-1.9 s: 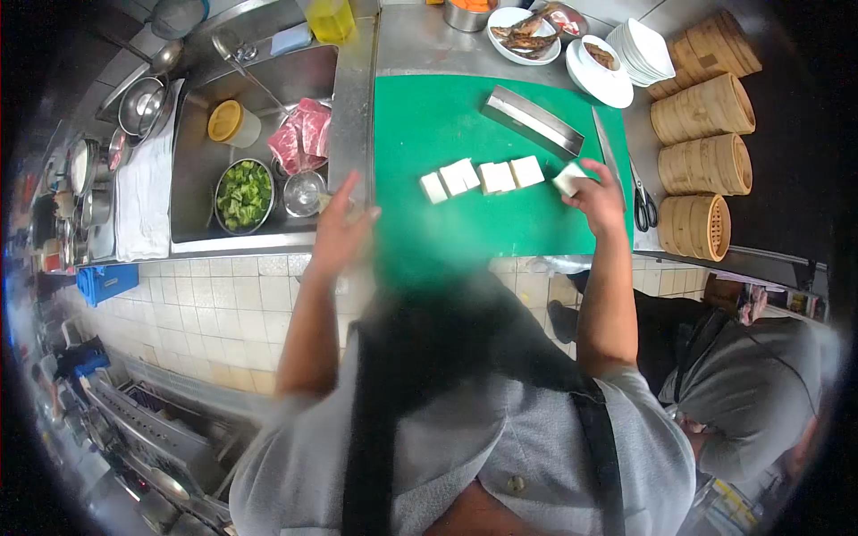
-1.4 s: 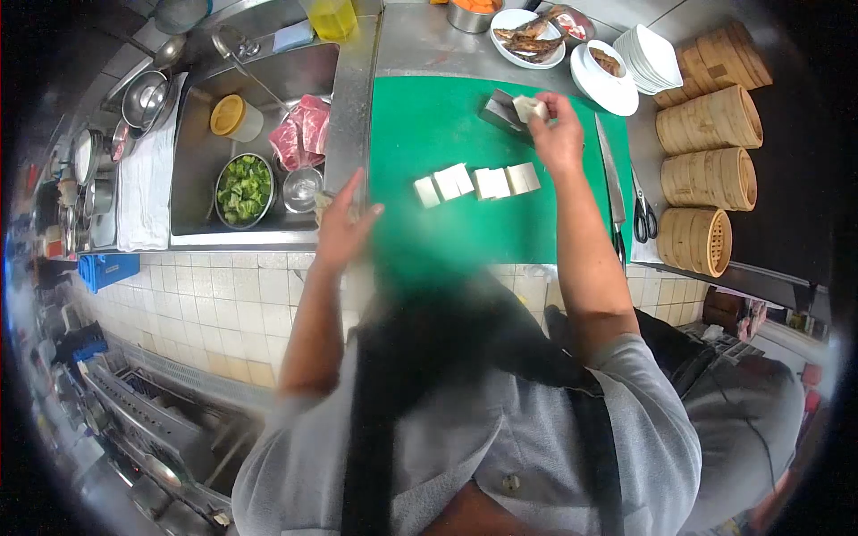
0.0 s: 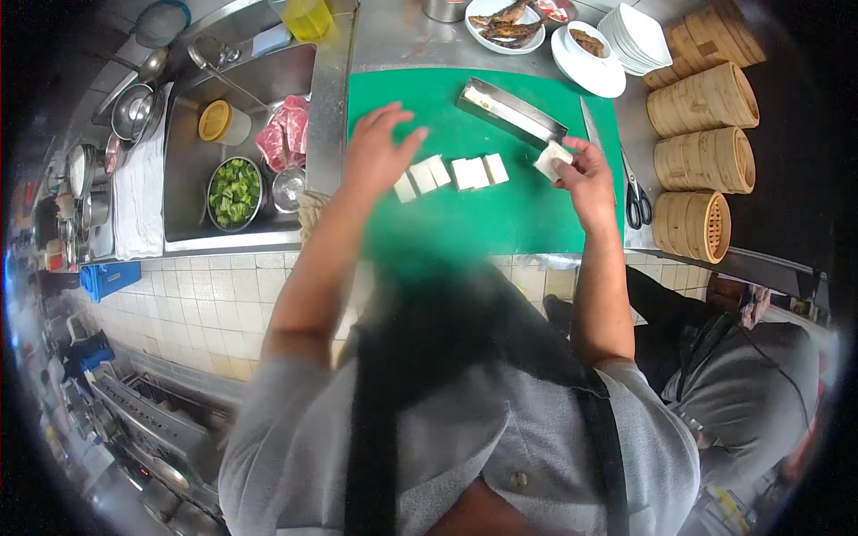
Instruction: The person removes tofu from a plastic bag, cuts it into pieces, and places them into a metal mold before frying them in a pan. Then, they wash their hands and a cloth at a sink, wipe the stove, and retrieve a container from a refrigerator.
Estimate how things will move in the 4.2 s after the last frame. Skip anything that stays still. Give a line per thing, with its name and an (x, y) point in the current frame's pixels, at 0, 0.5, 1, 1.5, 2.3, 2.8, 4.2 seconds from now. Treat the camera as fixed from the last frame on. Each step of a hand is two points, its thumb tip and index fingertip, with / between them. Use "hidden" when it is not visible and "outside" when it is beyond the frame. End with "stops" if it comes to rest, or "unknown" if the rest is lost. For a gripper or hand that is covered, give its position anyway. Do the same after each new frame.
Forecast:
white tofu piece: (552, 161) (579, 174) (526, 111) (498, 103) stops
white tofu piece: (496, 169) (496, 169) (496, 169) (496, 169) (543, 138) (525, 117) (518, 119)
left hand: (421, 132)/(406, 114) (490, 100)/(467, 87) (485, 103)/(472, 79) (464, 101)/(444, 76) (342, 169)/(330, 153) (344, 178)/(334, 162) (355, 185)/(346, 167)
right hand: (553, 158)/(560, 144) (586, 173)/(591, 157) (528, 114)/(540, 97) (499, 114)/(505, 114) (539, 148)/(554, 110) (525, 123)/(537, 117) (488, 185)/(491, 166)

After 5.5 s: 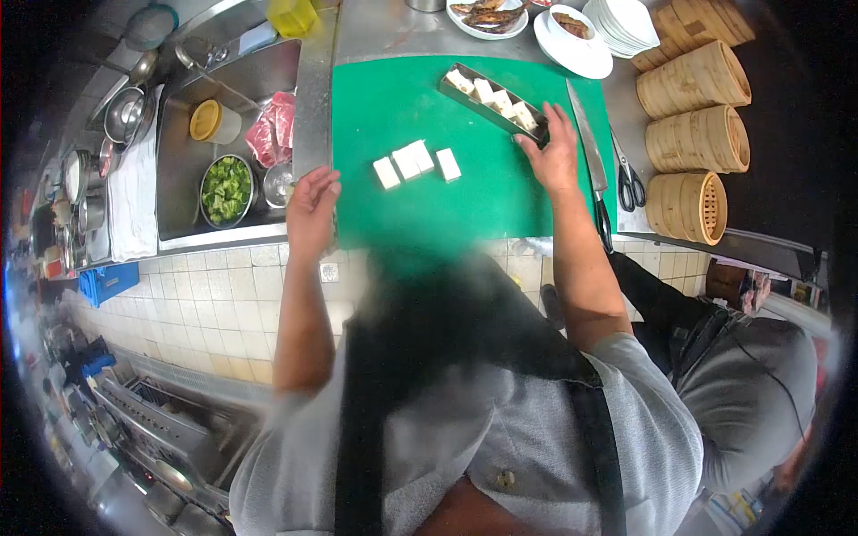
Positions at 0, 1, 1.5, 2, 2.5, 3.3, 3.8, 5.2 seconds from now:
white tofu piece: (459, 82) (481, 121) (492, 127) (492, 127) (492, 127) hidden hidden hidden
white tofu piece: (483, 91) (493, 141) (502, 146) (502, 146) (502, 146) hidden hidden hidden
white tofu piece: (501, 102) (508, 164) (515, 168) (515, 168) (515, 168) hidden hidden hidden
white tofu piece: (523, 115) (524, 188) (532, 193) (532, 193) (532, 193) hidden hidden hidden
rectangular metal mold: (496, 105) (498, 157) (497, 159) (495, 157) (478, 156) (579, 246) (653, 255) hidden
refrigerator door: hidden (793, 281) (766, 291) (750, 304) (748, 312) (760, 347) (760, 339) (730, 318)
left hand: (335, 182)/(326, 166) (522, 232)/(490, 193) (538, 218)/(495, 195) (533, 204)/(490, 200) (505, 196)/(495, 205) (588, 318)/(586, 282) (648, 274)/(652, 265) (630, 241)/(626, 230)
right hand: (523, 130)/(545, 105) (711, 258)/(727, 254) (812, 273)/(806, 279) (815, 280)/(808, 283) (809, 325)/(797, 328) (796, 359)/(787, 355) (782, 393)/(780, 379) (768, 410)/(770, 400)

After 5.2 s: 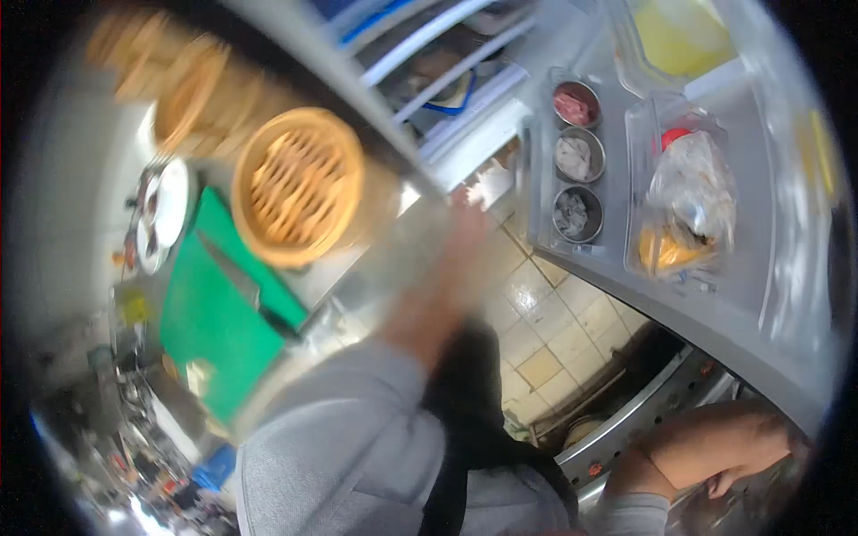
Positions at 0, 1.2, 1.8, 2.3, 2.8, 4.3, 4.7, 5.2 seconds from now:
white tofu piece: (202, 373) (202, 373) (203, 362) (196, 340) (182, 436) (234, 489) outside outside
white tofu piece: (196, 378) (196, 378) (188, 379) (223, 483) hidden hidden outside outside
white tofu piece: (196, 384) (196, 384) (215, 447) (231, 485) hidden hidden outside outside
white tofu piece: hidden hidden hidden (241, 484) hidden hidden outside outside
left hand: (475, 200)/(463, 190) (207, 406)/(177, 398) (192, 385)/(184, 372) (223, 489)/(221, 479) (280, 519)/(279, 514) outside outside outside

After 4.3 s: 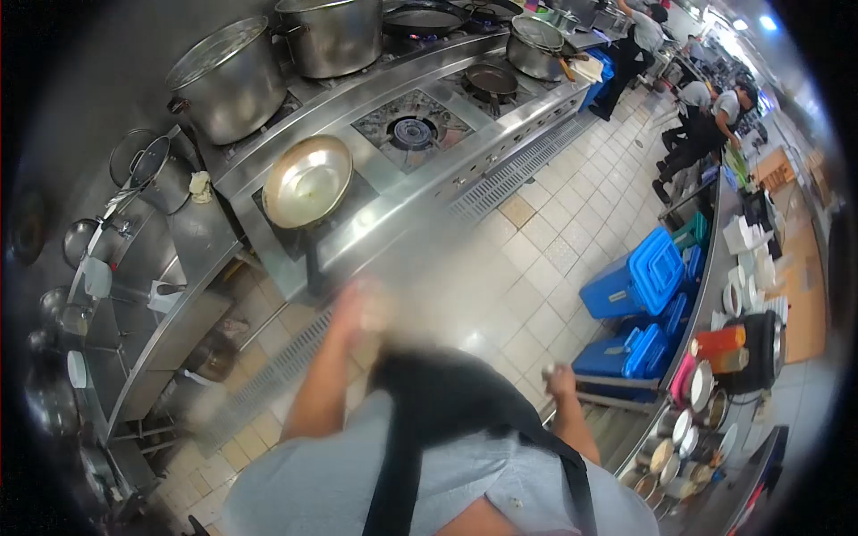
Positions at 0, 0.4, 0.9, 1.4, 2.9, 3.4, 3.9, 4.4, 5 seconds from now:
white tofu piece: (548, 371) (549, 184) (507, 80) (418, 127) stops
white tofu piece: hidden (393, 227) (407, 173) (438, 198) (370, 263) (369, 284) (371, 270) (375, 257) (376, 251)
white tofu piece: hidden (391, 252) (404, 205) (441, 235) (381, 300) (385, 320) (386, 310) (390, 300) (393, 294)
white tofu piece: hidden (393, 266) (415, 215) (455, 243) (395, 309) (399, 328) (400, 317) (404, 307) (408, 301)
left hand: (367, 284)/(373, 279) (378, 228)/(382, 225) (387, 187)/(384, 187) (423, 217)/(410, 227) (358, 290)/(355, 289) (360, 313)/(358, 313) (363, 302)/(360, 301) (366, 292)/(364, 292) (371, 286)/(368, 285)
right hand: (541, 368)/(550, 365) (543, 194)/(552, 184) (503, 89)/(508, 81) (494, 93)/(497, 98) (453, 192)/(453, 186) (458, 188)/(456, 188) stops

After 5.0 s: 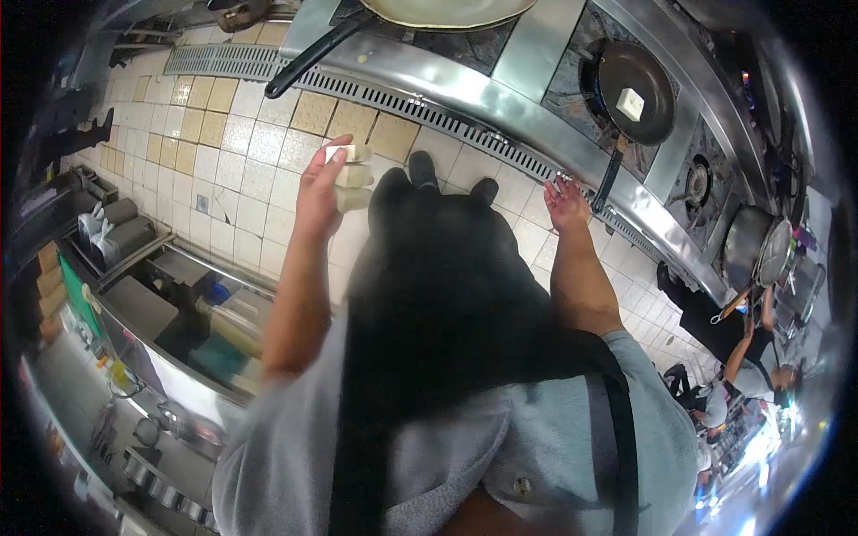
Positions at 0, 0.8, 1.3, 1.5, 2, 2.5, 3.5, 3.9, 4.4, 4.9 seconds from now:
white tofu piece: (351, 154) (511, 133) (640, 70) (648, 83) (673, 91) (673, 91) (673, 91) (673, 91) (673, 91) (627, 90)
white tofu piece: (354, 176) (475, 154) (519, 147) (536, 144) (576, 139) (655, 116) (659, 109) stops
white tofu piece: (353, 200) hidden hidden hidden hidden hidden (641, 82) stops
left hand: (340, 147)/(350, 136) (481, 123)/(484, 109) (462, 123)/(471, 118) (446, 126)/(455, 123) (568, 121)/(565, 122) (545, 115)/(547, 126) (453, 111)/(448, 108) (281, 60)/(255, 56) (282, 104)/(254, 95) (278, 180)/(259, 176)
right hand: (570, 177)/(568, 174) (508, 133)/(496, 117) (631, 74)/(641, 71) (633, 85)/(642, 78) (575, 156)/(575, 124) (661, 110)/(662, 95) (651, 81)/(642, 69) (616, 174)/(615, 174) (638, 62)/(637, 50) (616, 83)/(616, 78)

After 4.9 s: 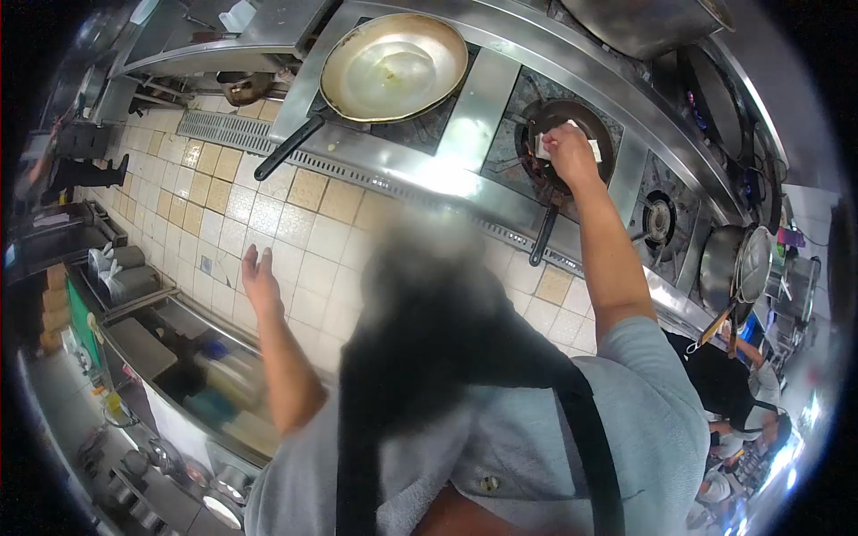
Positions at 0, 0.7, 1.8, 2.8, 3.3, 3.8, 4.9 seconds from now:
white tofu piece: (565, 158) (565, 158) (680, 319) (602, 173) (565, 158) stops
white tofu piece: (543, 145) (552, 148) (680, 312) (587, 163) (547, 147) stops
white tofu piece: (593, 150) (593, 150) (700, 319) (622, 162) (584, 146) stops
white tofu piece: (573, 134) (573, 134) (695, 302) (601, 145) (563, 131) stops
small dark frying pan: (570, 145) (574, 148) (690, 314) (609, 164) (567, 147) stops
large silver frying pan: (394, 68) (396, 69) (673, 198) (685, 226) stops
left hand: (265, 247)/(251, 242) (322, 168)/(316, 167) (622, 268)/(613, 261) (521, 262)/(517, 257) (498, 244)/(493, 232) (513, 232)/(504, 223) (516, 228)/(501, 214)
right hand: (548, 140)/(548, 136) (554, 221)/(541, 229) (643, 378)/(633, 382) (601, 252)/(589, 261) (565, 236)/(548, 236) (547, 368)/(538, 372) (535, 402)/(527, 403)

